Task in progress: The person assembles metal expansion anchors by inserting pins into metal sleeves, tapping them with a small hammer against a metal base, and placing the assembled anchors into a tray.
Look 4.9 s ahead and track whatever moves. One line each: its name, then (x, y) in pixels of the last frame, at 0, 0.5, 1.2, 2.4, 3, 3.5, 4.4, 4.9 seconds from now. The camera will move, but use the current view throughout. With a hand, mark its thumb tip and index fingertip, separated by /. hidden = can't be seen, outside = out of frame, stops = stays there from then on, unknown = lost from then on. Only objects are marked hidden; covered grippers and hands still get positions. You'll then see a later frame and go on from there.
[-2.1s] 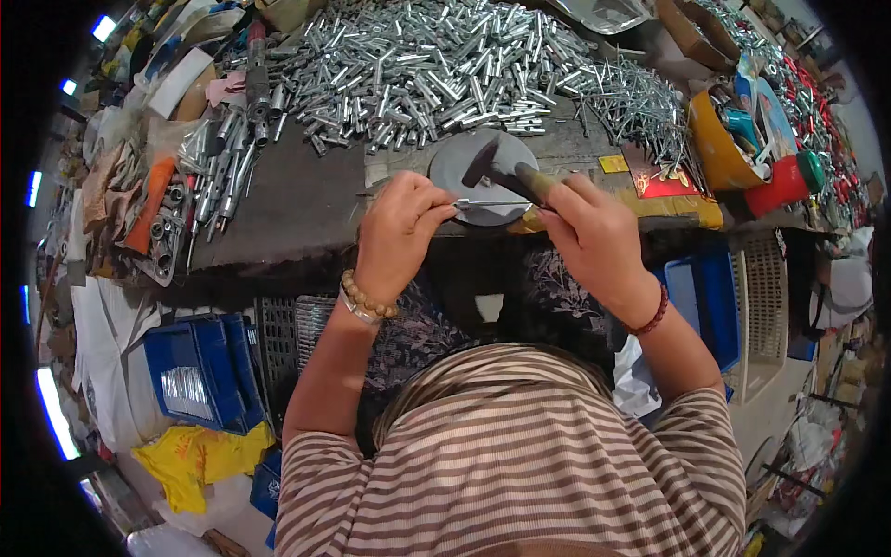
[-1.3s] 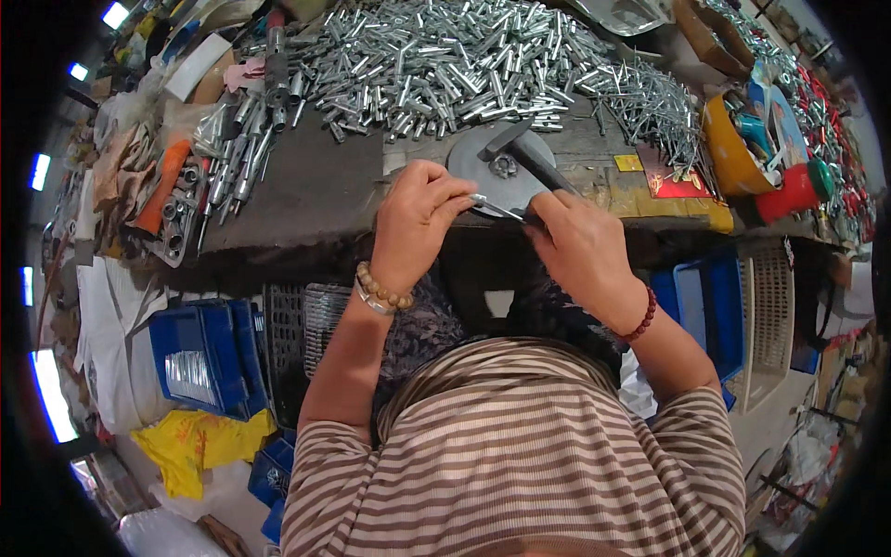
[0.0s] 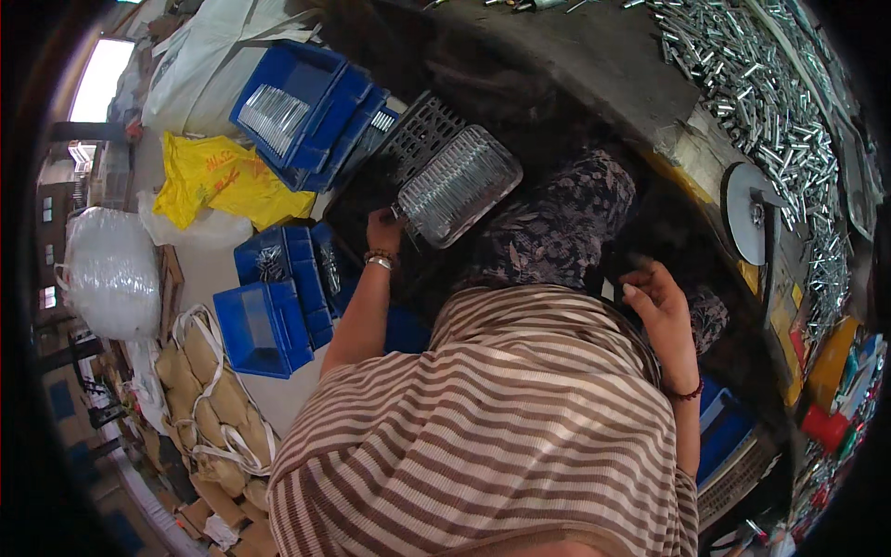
left hand: (401, 217)/(384, 209) (420, 206)/(405, 197) (599, 82)/(594, 71) (730, 197)/(738, 190) (714, 206)/(720, 197) stops
right hand: (627, 290)/(630, 262) (627, 292)/(628, 269) (619, 288)/(619, 274) (785, 257)/(793, 250) (744, 249)/(746, 245) (744, 241)/(746, 241) (790, 240)/(792, 239) (759, 219)/(766, 202)

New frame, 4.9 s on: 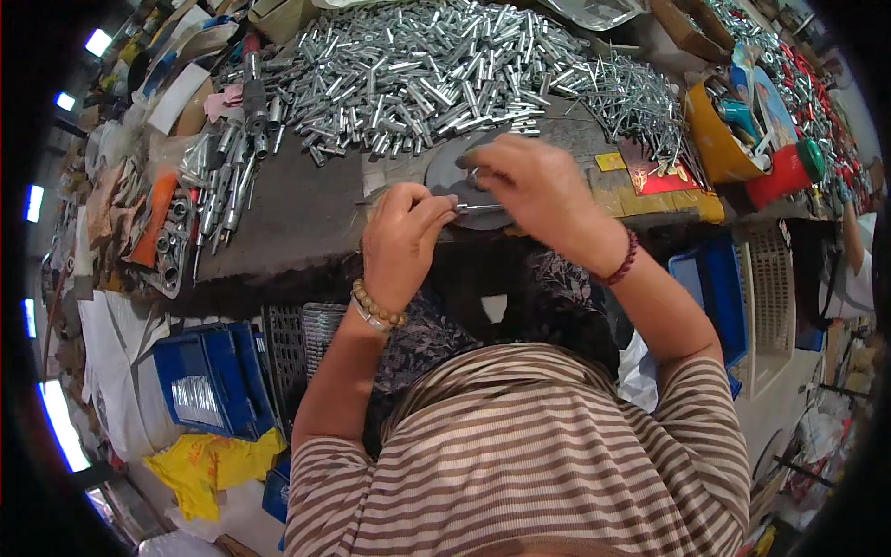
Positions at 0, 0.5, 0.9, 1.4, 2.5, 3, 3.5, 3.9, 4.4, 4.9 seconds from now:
metal sleeve: (457, 209) (457, 208) (456, 207) (457, 208) (450, 212) (439, 229) (321, 373) (330, 398) hidden hidden
thin metal pin: (486, 207) (475, 208) (487, 207) (502, 205) (482, 243) (463, 274) (380, 371) (354, 401) hidden hidden
left hand: (447, 216)/(446, 201) (450, 217)/(448, 205) (448, 213)/(444, 205) (445, 213)/(448, 196) (443, 215)/(436, 182) (441, 246)/(411, 213) (331, 369)/(318, 366) (331, 399)/(322, 399) (329, 323)/(319, 324) (323, 315)/(309, 318)
right hand: (487, 176)/(477, 158) (481, 203)/(465, 162) (470, 200)/(454, 177) (548, 189)/(545, 165) (505, 264)/(513, 245) (471, 301)/(472, 286) (471, 316)/(458, 305) (467, 318)/(455, 313) (471, 318)/(460, 312) (476, 311)/(465, 308)

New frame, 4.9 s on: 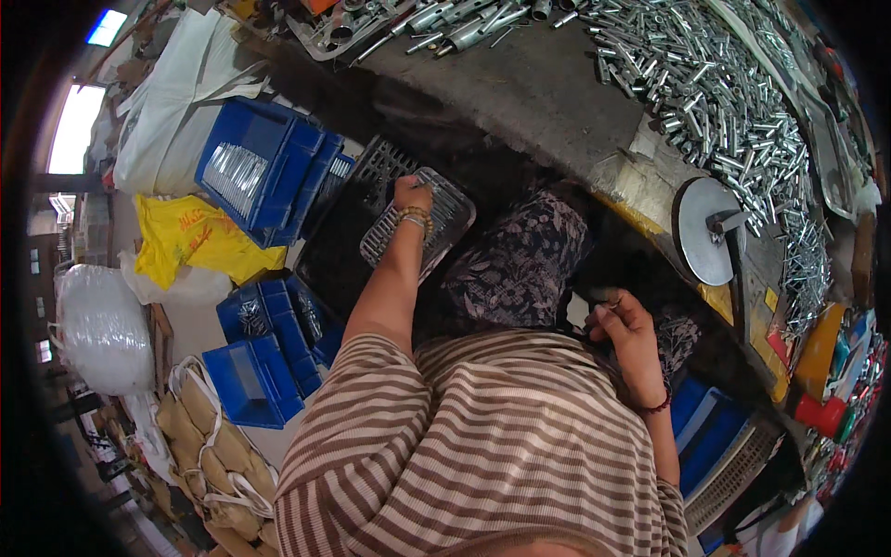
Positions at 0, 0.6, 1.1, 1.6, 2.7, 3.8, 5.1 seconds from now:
metal sleeve: hidden hidden hidden (647, 111) (673, 193) (673, 221) (675, 231)
thin metal pin: hidden hidden hidden hidden hidden (728, 233) (696, 255)
left hand: (423, 184)/(408, 176) (419, 169)/(408, 167) (487, 81)/(493, 77) (642, 123)/(646, 99) (667, 199)/(685, 189) (669, 224)/(678, 215) (663, 228)/(674, 221)
right hand: (600, 309)/(591, 299) (597, 311)/(589, 300) (575, 309)/(570, 298) (638, 331)/(642, 314) (770, 296)/(771, 282) (727, 263)/(737, 249) (708, 275)/(712, 275)

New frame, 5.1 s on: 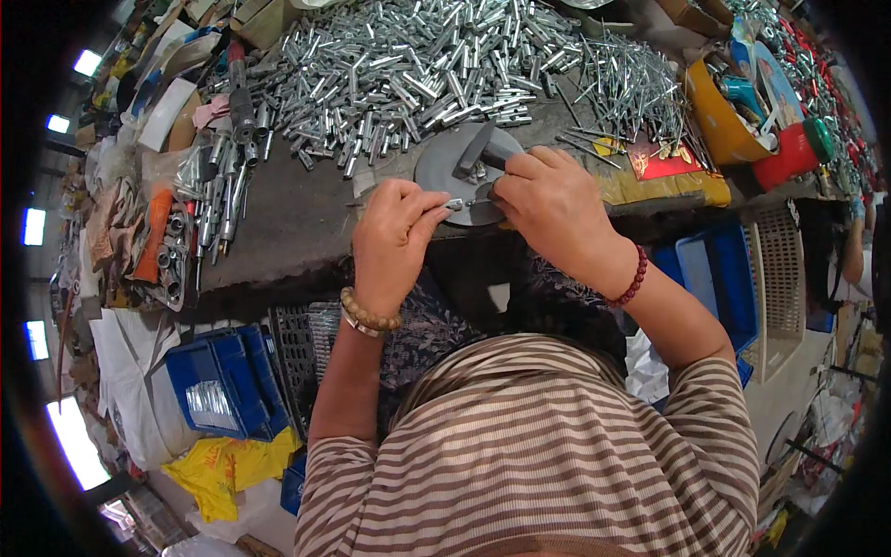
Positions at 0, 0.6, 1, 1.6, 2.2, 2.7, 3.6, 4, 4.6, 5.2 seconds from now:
small black hammer: (491, 156) (491, 156) (491, 156) (491, 156) (491, 156) (491, 156) (491, 156) (491, 156) (500, 199) (504, 161)
thin metal pin: (480, 202) (469, 204) (492, 205) (494, 204) (496, 203) (501, 201) (475, 202) (480, 201) (482, 211) (484, 221)
right hand: (511, 201)/(510, 199) (489, 209)/(486, 204) (562, 102)/(573, 93) (524, 113)/(539, 102) (561, 90)/(560, 82) (561, 87)/(567, 77) (476, 202)/(477, 187) (503, 193)/(497, 176) (538, 232)/(518, 213) (513, 239)/(520, 221)

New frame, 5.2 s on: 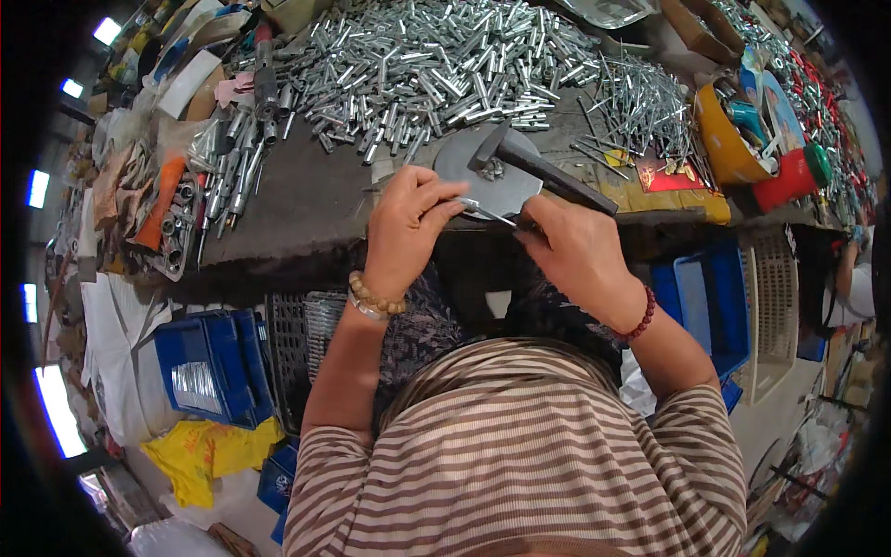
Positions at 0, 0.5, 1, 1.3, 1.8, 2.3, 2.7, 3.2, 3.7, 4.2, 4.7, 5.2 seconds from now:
metal sleeve: (465, 203) (453, 214) (319, 296) (328, 318) (321, 303) hidden hidden hidden hidden hidden hidden hidden
thin metal pin: (497, 217) (479, 258) (355, 317) hidden hidden hidden hidden hidden hidden hidden hidden hidden
metal sleeve: hidden hidden hidden hidden hidden hidden (399, 150) (449, 198) (453, 191) (465, 196) (460, 204) (455, 210)
thin metal pin: hidden hidden hidden hidden hidden hidden hidden (562, 155) (490, 192) (492, 197) (493, 202) (494, 207)
left hand: (453, 206)/(460, 185) (450, 229)/(425, 194) (328, 302)/(307, 296) (334, 318)/(319, 316) (330, 298)/(313, 301) (268, 235)/(272, 234) (410, 154)/(401, 139) (448, 204)/(445, 189) (450, 198)/(448, 185) (449, 201)/(451, 191) (449, 212)/(447, 202) (445, 216)/(446, 205)
right hand: (523, 237)/(532, 220) (483, 285)/(483, 267) (539, 197)/(541, 161) (539, 195)/(536, 169) (550, 201)/(545, 178) (527, 215)/(522, 190) (533, 216)/(537, 198) (578, 165)/(578, 151) (520, 198)/(521, 193) (518, 198)/(515, 195) (503, 214)/(497, 203) (615, 99)/(620, 87)

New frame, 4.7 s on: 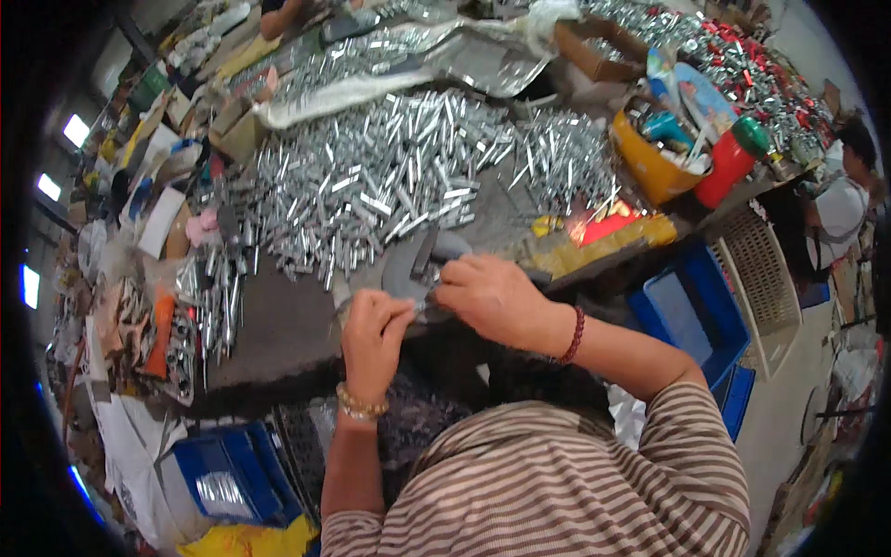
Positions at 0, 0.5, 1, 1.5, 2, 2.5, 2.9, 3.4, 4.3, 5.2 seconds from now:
empty metal tray: (484, 60) (484, 60) (484, 60) (481, 57) (418, 77) stops
right hand: (456, 307)/(447, 299) (534, 167)/(537, 152) (528, 147)/(528, 135) (510, 79)/(517, 81) (466, 89)/(464, 98) (515, 89)/(504, 77) (526, 104)/(532, 91) (508, 84)/(513, 72) (513, 91)/(522, 101) (488, 166)/(499, 162)

